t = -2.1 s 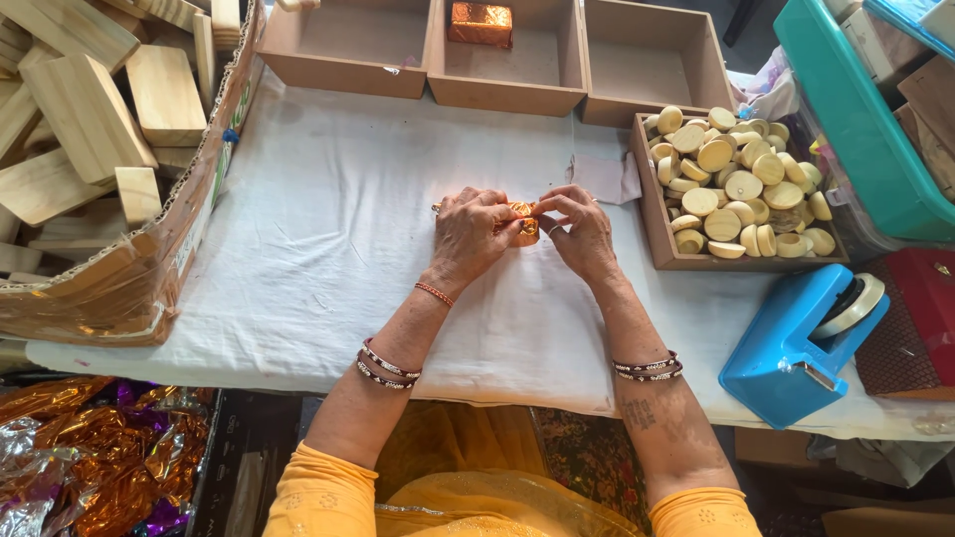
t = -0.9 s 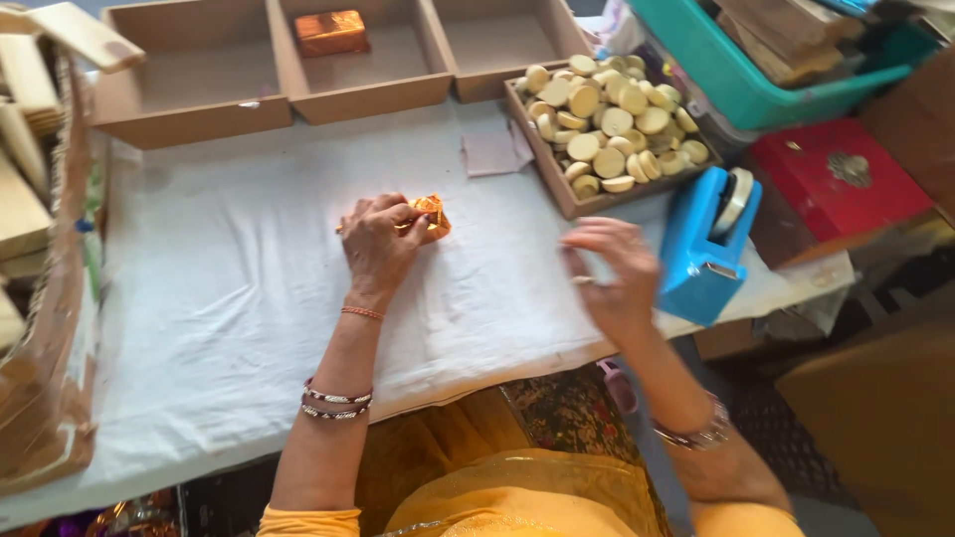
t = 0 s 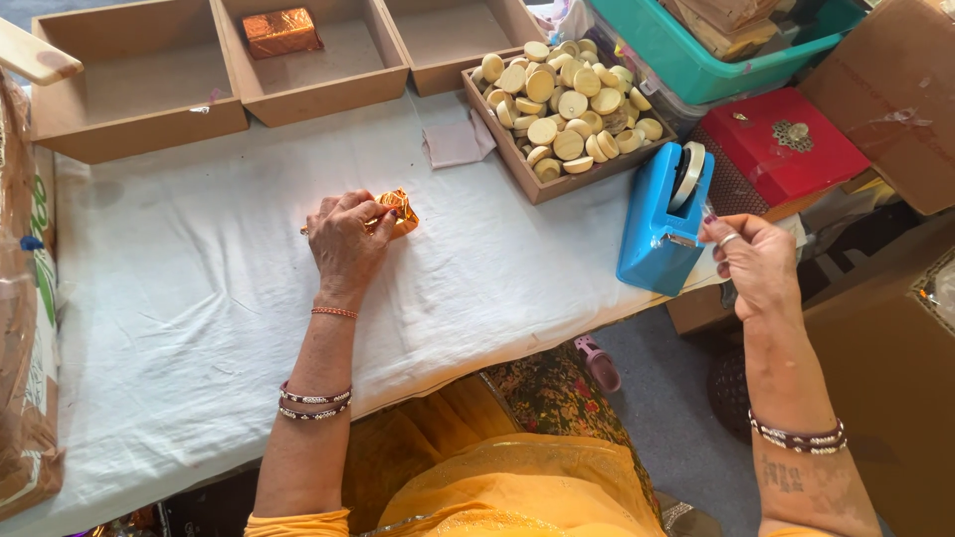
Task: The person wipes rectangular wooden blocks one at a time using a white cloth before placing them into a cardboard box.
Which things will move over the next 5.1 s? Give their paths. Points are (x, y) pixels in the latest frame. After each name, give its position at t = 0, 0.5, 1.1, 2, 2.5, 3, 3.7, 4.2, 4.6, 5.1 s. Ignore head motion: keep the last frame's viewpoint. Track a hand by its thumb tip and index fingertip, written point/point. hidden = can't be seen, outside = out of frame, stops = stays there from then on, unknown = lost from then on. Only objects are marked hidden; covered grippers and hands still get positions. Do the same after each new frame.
left hand: (392, 216)/(386, 212) (394, 217)/(388, 212) (392, 216)/(386, 213) (394, 216)/(388, 212) (392, 217)/(385, 211) (392, 217)/(387, 209) (392, 214)/(386, 192) (389, 215)/(395, 209) (392, 218)/(394, 210) (389, 214)/(386, 202)
right hand: (707, 222)/(706, 230) (687, 264)/(680, 267) (680, 259)/(672, 269) (688, 260)/(678, 274) (570, 281)/(562, 281) (399, 194)/(404, 209) (402, 198)/(404, 209) (403, 209)/(414, 226) (407, 213)/(421, 243) (425, 167)/(428, 179)

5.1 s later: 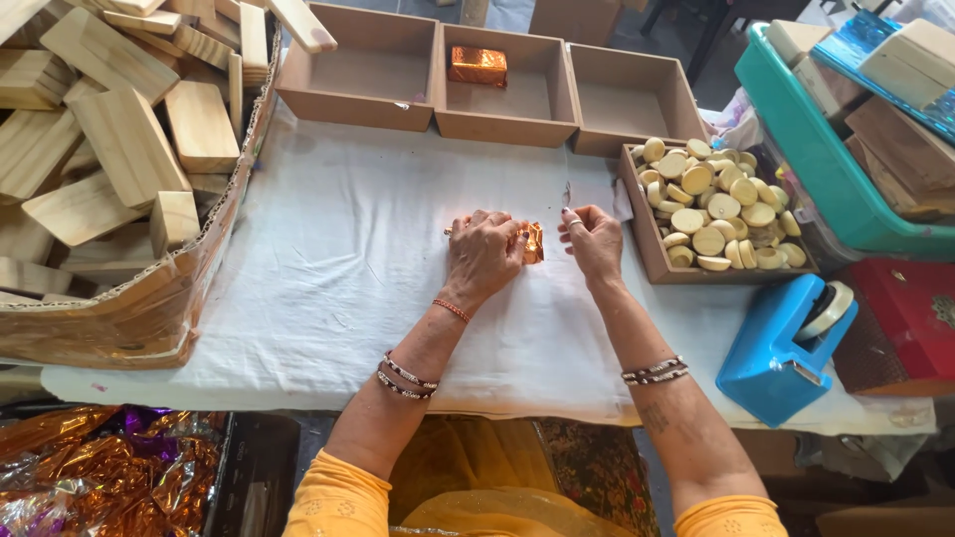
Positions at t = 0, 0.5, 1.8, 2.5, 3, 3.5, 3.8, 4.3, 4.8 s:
orange foil-wrapped block: (525, 242) (505, 241) (516, 232) (515, 230) (513, 234) (521, 225) (525, 227) (527, 224) (538, 228)
left hand: (523, 239)/(524, 228) (489, 266)/(485, 223) (490, 238)/(491, 224) (494, 235)/(496, 227) (491, 234)/(496, 232) (501, 239)/(500, 237) (497, 240)/(494, 237) (493, 232)/(491, 232) (504, 238)/(503, 232)
right hand: (565, 210)/(562, 221) (554, 209)/(551, 218) (523, 244)/(521, 218) (517, 254)/(509, 238) (520, 253)/(512, 228) (523, 252)/(504, 233) (541, 231)/(536, 209) (738, 313)/(743, 300) (846, 371)/(853, 372)

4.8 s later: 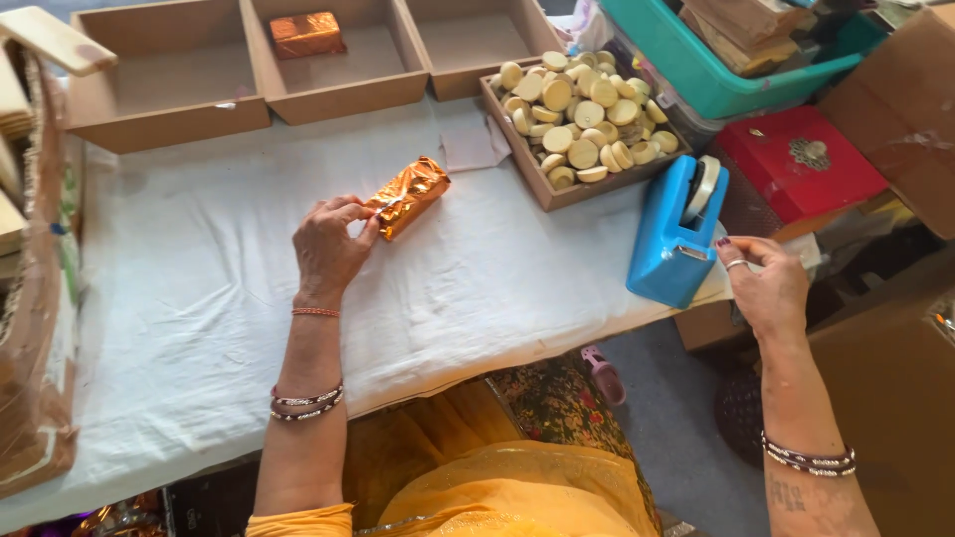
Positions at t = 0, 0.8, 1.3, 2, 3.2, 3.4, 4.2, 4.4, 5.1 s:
orange foil-wrapped block: (407, 197) (390, 195) (386, 195) (401, 196) (364, 38) (346, 55) (325, 59) (321, 57) (316, 52)
left hand: (374, 218)/(371, 213) (383, 216)/(358, 194) (325, 176)/(336, 182) (388, 212)/(341, 159) (392, 217)/(396, 211) (392, 215)/(400, 214) (396, 211)/(402, 207) stops
right hand: (726, 246)/(733, 245) (477, 217)/(472, 180) (423, 191)/(419, 171) (435, 177)/(432, 171) (394, 27)/(398, 17) (365, 40)/(369, 34) (337, 33)/(355, 46) (333, 39)/(346, 47) (325, 57)/(334, 48)

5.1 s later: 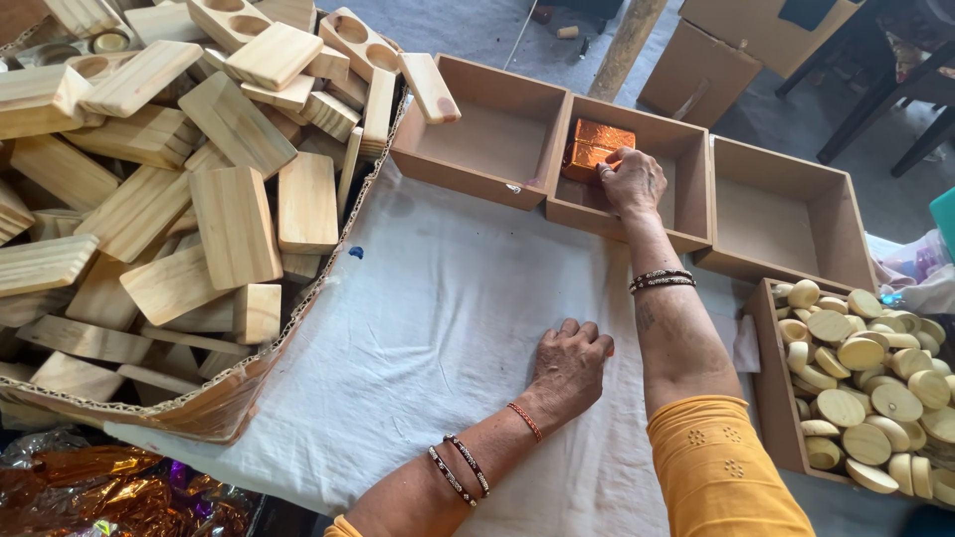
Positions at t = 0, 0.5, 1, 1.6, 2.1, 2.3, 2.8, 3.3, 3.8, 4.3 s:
stacked rectangular wooden blocks: (236, 227) (236, 227) (236, 227) (236, 227) (236, 227) (251, 218) (535, 309) (617, 335) (618, 341) (600, 342)
small white cloth: (746, 345) (746, 345) (746, 345) (746, 345) (746, 345) (746, 345) (746, 345) (746, 345) (715, 330) (626, 341)
left hand: (596, 357)/(603, 353) (594, 358)/(601, 357) (598, 361)/(601, 357) (609, 423)/(605, 371) (293, 233)/(206, 183) (302, 247)/(209, 189) (523, 307)/(485, 259) (586, 360)/(586, 307) (590, 360)/(589, 306) (589, 371)/(590, 289)
right hand: (598, 166)/(610, 160) (614, 225)/(613, 216) (630, 346)/(628, 339) (645, 331)/(643, 326) (652, 338)/(650, 335) (650, 340)/(647, 335) (645, 340)/(642, 336) (679, 341)/(695, 318) (680, 331)/(704, 317) (615, 347)/(614, 329)

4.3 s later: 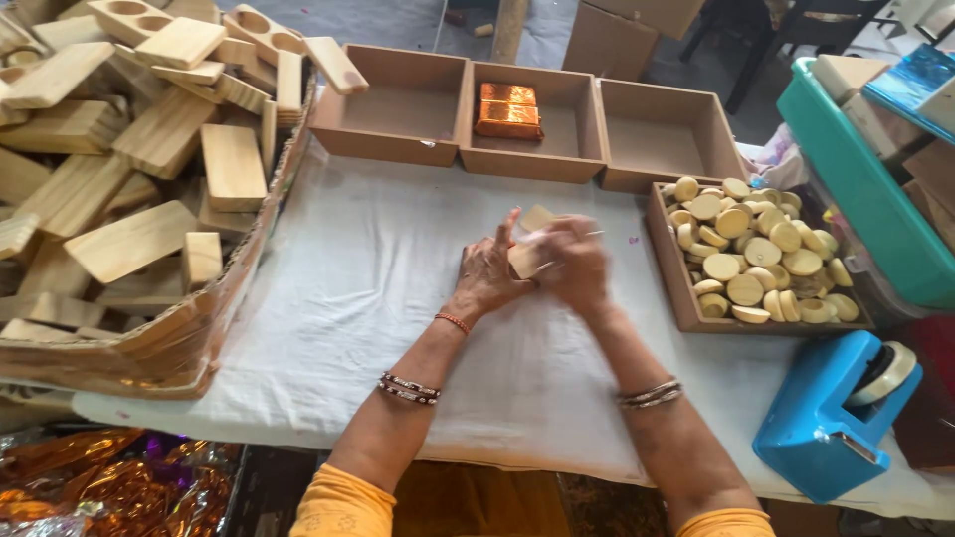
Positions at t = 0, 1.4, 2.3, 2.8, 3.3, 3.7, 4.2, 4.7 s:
stacked rectangular wooden blocks: (530, 251) (546, 231) (543, 231) (534, 233) (557, 245) (539, 248) (531, 247) (529, 231)
small white cloth: (546, 239) (587, 223) (545, 265) (528, 262) (506, 265) (533, 248) (544, 251) (544, 235)
left hand: (530, 285)/(516, 213) (531, 259)/(515, 224) (540, 260)/(514, 217) (527, 243)/(511, 239) (529, 251)/(529, 227) (518, 241)/(523, 238) (533, 251)/(525, 233) (532, 251)/(509, 225)
right hand: (543, 253)/(540, 239) (595, 227)/(592, 215) (537, 263)/(539, 254) (544, 254)/(544, 253) (509, 267)/(503, 234) (518, 258)/(519, 226) (574, 221)/(571, 214) (553, 243)/(550, 231)

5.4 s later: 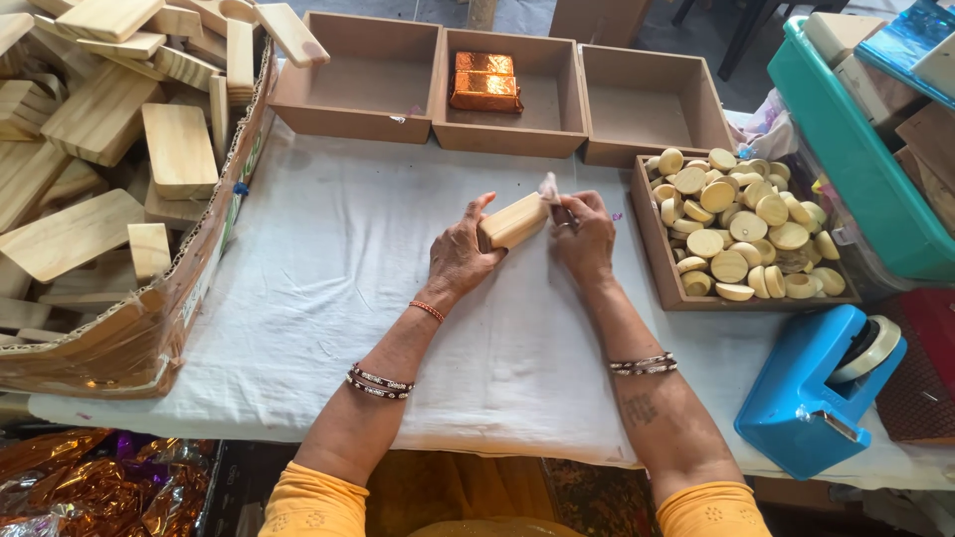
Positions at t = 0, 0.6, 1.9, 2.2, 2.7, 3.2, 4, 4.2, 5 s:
stacked rectangular wooden blocks: (513, 222) (504, 231) (489, 236) (489, 229) (496, 220) (505, 232) (525, 226) (510, 233) (506, 234)
small white cloth: (549, 191) (521, 206) (508, 214) (515, 205) (518, 202) (524, 196) (489, 226) (536, 200) (529, 197)
left hand: (505, 254)/(493, 195) (504, 256)/(483, 189) (475, 219)/(475, 210) (469, 209)/(478, 209) (508, 247)/(492, 211) (527, 267)/(498, 214) (496, 246)/(494, 226) (507, 264)/(498, 229) (509, 258)/(497, 225)
right hand: (548, 206)/(549, 199) (516, 233)/(512, 217) (509, 236)/(507, 224) (523, 223)/(520, 208) (518, 219)/(518, 209) (528, 216)/(528, 206) (491, 245)/(495, 237) (540, 211)/(546, 211) (545, 227)/(527, 208)

